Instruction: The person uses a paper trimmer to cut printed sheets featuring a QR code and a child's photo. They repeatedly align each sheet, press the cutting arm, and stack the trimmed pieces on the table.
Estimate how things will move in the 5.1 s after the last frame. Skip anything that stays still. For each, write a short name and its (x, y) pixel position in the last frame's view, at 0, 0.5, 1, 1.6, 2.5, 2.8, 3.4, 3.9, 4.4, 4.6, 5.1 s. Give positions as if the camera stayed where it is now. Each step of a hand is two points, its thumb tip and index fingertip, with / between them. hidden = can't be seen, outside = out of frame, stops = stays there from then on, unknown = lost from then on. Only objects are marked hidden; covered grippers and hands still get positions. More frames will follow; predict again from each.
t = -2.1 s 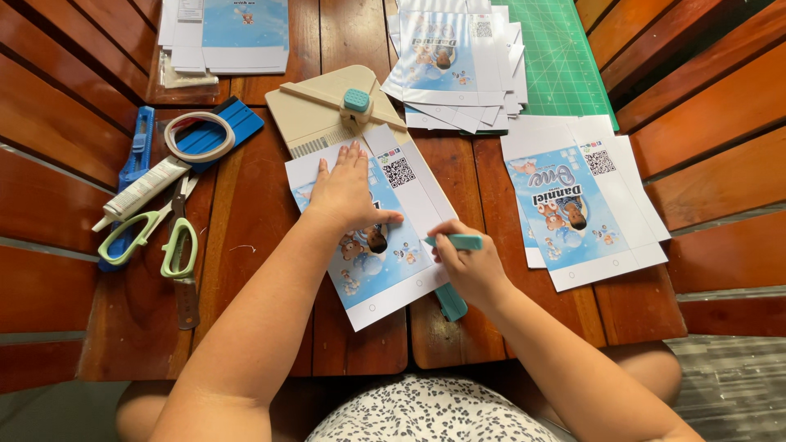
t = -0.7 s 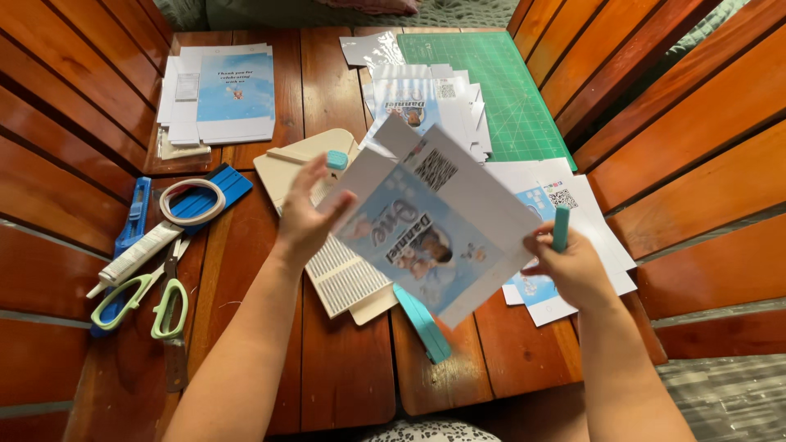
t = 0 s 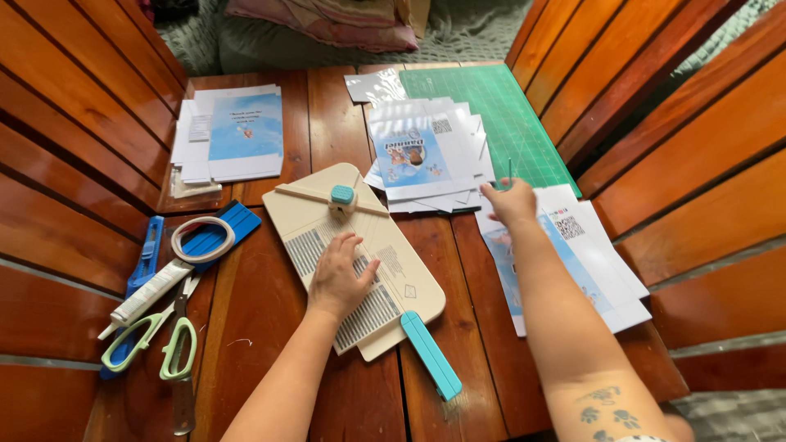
teal scoring tool: (510, 176) (607, 242) (643, 226) (476, 222) (402, 257) (400, 257) (398, 264) (399, 264) (398, 267) (398, 268) (405, 246)
printed sheet with photo and QR code: (575, 255) (563, 278) (565, 270) (386, 290) (338, 319) stops
left hand: (379, 261)/(361, 241) (376, 264)/(361, 249) (372, 264)/(361, 250) (239, 215)/(239, 211) (374, 282)/(350, 235) (374, 282)/(348, 234) (378, 295)/(348, 234) stops
right hand: (480, 186)/(502, 183) (572, 268)/(614, 254) (620, 242)/(627, 248) (442, 243)/(451, 226) (392, 276)/(386, 261) (391, 275)/(385, 260) (398, 287)/(388, 262) (399, 295)/(386, 260) (397, 297)/(387, 260) (397, 296)/(386, 260) (392, 248)/(389, 247)

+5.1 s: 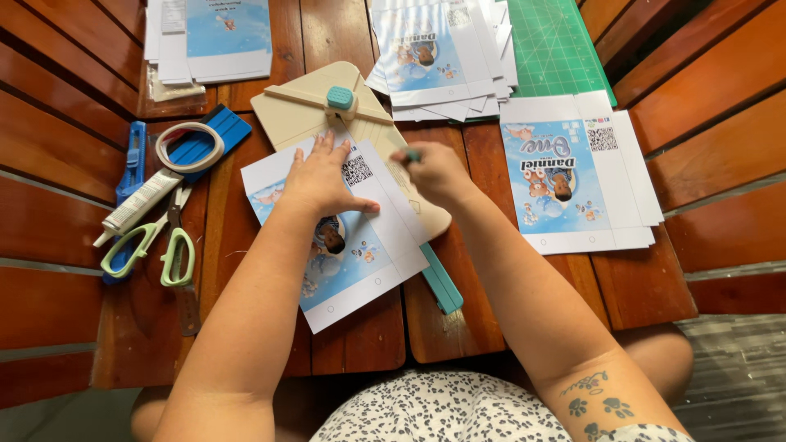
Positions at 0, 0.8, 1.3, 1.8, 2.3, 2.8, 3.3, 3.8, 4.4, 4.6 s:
teal scoring tool: (410, 157) (381, 135) (381, 133) (386, 137) (410, 181) (449, 244) (493, 203) (479, 198) stops
printed sheet with photo and QR code: (336, 233) (338, 232) (338, 233) (338, 233) (338, 234) (338, 233) (345, 230) (366, 229) stops
right hand: (396, 159)/(392, 159) (367, 133)/(363, 134) (368, 131)/(362, 135) (372, 137)/(366, 142) (396, 180)/(390, 183) (433, 235)/(425, 238) (476, 208)/(462, 212) (443, 221)/(455, 213) stops

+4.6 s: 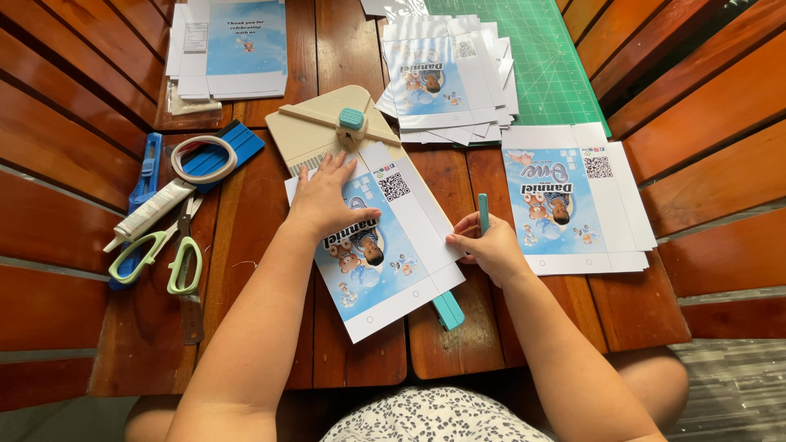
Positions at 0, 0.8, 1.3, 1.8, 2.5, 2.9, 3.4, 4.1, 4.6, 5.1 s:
teal scoring tool: (484, 216) (484, 217) (482, 216) (435, 169) (397, 168) (394, 166) (412, 196) (470, 289) (506, 279) (486, 266)
left hand: (383, 213)/(355, 161) (383, 213)/(356, 168) (395, 229)/(357, 170) (395, 227)/(355, 169) (395, 227)/(355, 169) (394, 229)/(355, 170) (394, 226)/(354, 168) (396, 226)/(356, 169) (395, 227)/(356, 171) (390, 228)/(368, 193)
right hand: (446, 239)/(456, 230) (446, 238)/(456, 232) (446, 237)/(456, 231) (419, 152)/(407, 167) (384, 167)/(377, 166) (379, 166)/(376, 168) (399, 193)/(392, 195) (453, 282)/(445, 283) (485, 263)/(475, 288) (456, 279)/(465, 281)

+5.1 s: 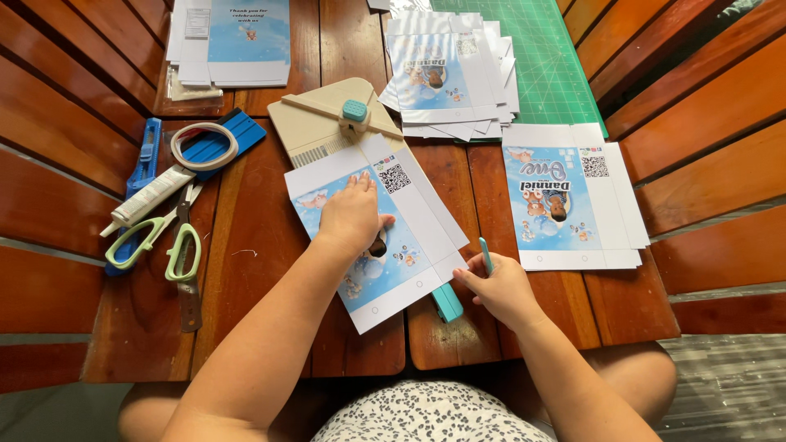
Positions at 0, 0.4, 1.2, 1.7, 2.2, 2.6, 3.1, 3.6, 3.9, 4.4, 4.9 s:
teal scoring tool: (486, 259) (461, 176) (419, 203) (416, 202) (423, 208) stops
printed sheet with photo and QR code: (378, 233) (351, 230) (329, 218) (329, 213) (331, 223) stops
left hand: (391, 220)/(370, 185) (412, 256)/(409, 187) (389, 201)/(359, 150) (388, 200)/(359, 145) (393, 210)/(364, 153) stops
right hand: (456, 271)/(465, 273) (439, 190)/(441, 182) (406, 210)/(399, 188) (406, 207)/(396, 185) (408, 219)/(404, 195) stops

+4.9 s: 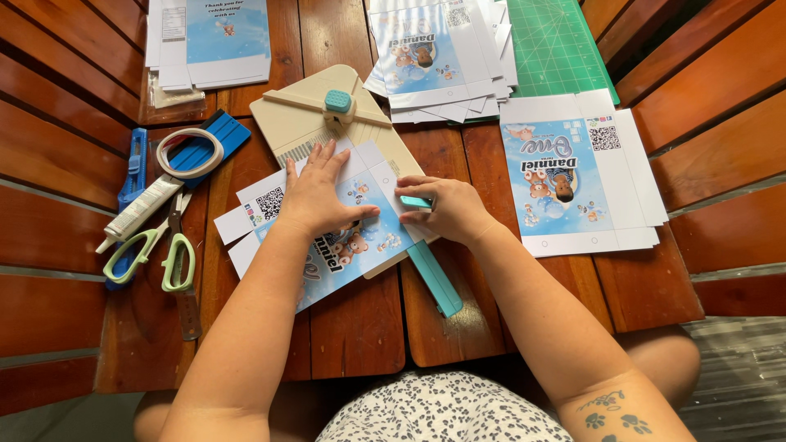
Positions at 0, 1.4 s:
teal scoring tool: (415, 201) (378, 145)
right hand: (401, 217)/(397, 189) (364, 142)/(361, 143)

